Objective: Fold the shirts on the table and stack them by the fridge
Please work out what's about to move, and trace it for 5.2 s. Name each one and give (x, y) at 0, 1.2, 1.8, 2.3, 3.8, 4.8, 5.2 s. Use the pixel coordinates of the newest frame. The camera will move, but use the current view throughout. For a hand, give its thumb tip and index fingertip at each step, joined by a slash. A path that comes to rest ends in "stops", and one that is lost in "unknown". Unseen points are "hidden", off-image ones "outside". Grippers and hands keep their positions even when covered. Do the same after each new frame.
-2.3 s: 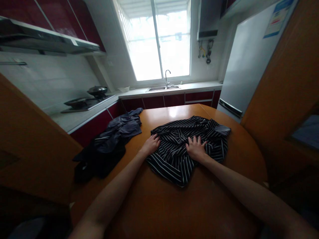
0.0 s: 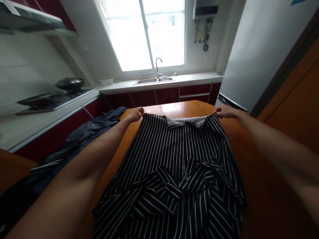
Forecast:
left hand: (146, 115)/(144, 112) (165, 118)/(168, 118) (167, 129)/(174, 124) (170, 124)/(173, 125) (162, 123)/(165, 123) (155, 117)/(155, 113) (149, 122)/(148, 122)
right hand: (216, 115)/(216, 117) (190, 115)/(187, 116) (187, 113)/(185, 113) (190, 116)/(189, 115) (180, 123)/(177, 122) (200, 115)/(198, 113) (209, 122)/(206, 121)

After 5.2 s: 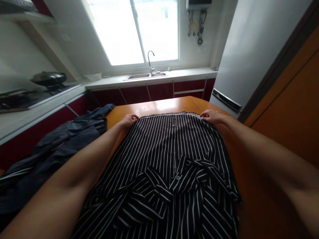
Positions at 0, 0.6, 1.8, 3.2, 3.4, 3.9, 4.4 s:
black shirt with white stripes: (172, 171) (171, 171) (172, 171) (170, 165) stops
left hand: (140, 121)/(139, 120) (141, 121)/(138, 120) (136, 115)/(134, 116) (162, 117)/(161, 114) (159, 113)/(159, 111) (160, 111)/(161, 111) (161, 109)/(159, 110)
right hand: (203, 119)/(201, 118) (207, 114)/(207, 113) (208, 115)/(211, 116) (164, 121)/(165, 116) (162, 117)/(162, 114) stops

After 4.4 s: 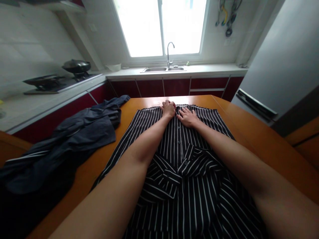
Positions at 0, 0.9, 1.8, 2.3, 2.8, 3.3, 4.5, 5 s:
black shirt with white stripes: (182, 170) (176, 172) (172, 188) (172, 177) (174, 200) (175, 220) (169, 224) (174, 207)
left hand: (177, 106)/(175, 107) (161, 162)/(162, 146) unknown
right hand: (176, 115)/(179, 110) (194, 158)/(193, 148) (298, 172)/(288, 165) outside unknown

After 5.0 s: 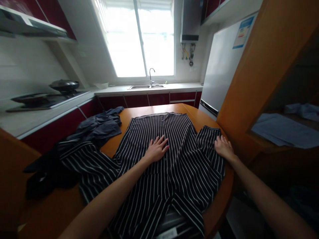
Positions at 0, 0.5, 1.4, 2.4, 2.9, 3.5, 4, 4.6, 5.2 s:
black shirt with white stripes: (162, 165) (162, 167) (162, 162) (161, 149) (159, 148) (156, 146) (154, 152) stops
left hand: (169, 147)/(168, 139) (151, 132)/(151, 127) (134, 120)/(133, 119) (157, 123)/(156, 119) (144, 121)/(141, 118) (140, 133)/(138, 129) (143, 155)/(141, 147) (155, 165)/(154, 153) (155, 163)/(156, 153)
right hand: (215, 141)/(217, 137) (201, 127)/(200, 127) unknown

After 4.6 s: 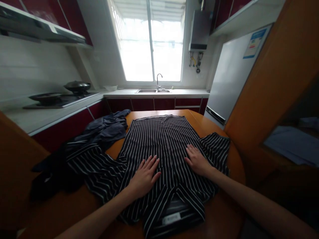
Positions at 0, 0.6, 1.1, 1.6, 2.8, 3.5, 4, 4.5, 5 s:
black shirt with white stripes: (163, 163) (163, 163) (163, 163) (167, 165) (167, 171) (169, 172) (169, 177) stops
left hand: (161, 173)/(161, 159) (161, 171)/(163, 160) (154, 196)/(161, 180) (140, 226)/(146, 215) outside/(160, 217) outside/(165, 235) (130, 205)/(140, 189) (128, 203)/(123, 185) (130, 188)/(125, 172)
right hand: (189, 156)/(191, 148) (197, 160)/(195, 152) (198, 188)/(191, 172) (168, 238)/(157, 221) outside (207, 232)/(189, 221) (198, 220)/(187, 203) (186, 206)/(179, 191) (186, 206)/(178, 191)

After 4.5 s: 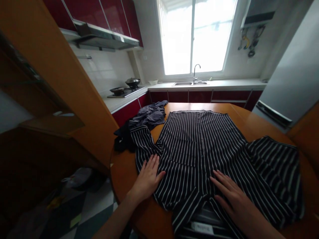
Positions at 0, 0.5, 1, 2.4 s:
black shirt with white stripes: (203, 163) (203, 163) (200, 160) (186, 141)
left hand: (164, 172)/(161, 158) (166, 162)/(162, 149) (163, 136)/(164, 137) (160, 143)/(159, 145)
right hand: (216, 196)/(209, 179) (216, 196)/(208, 179) (211, 159)/(205, 154) (171, 113)/(172, 113)

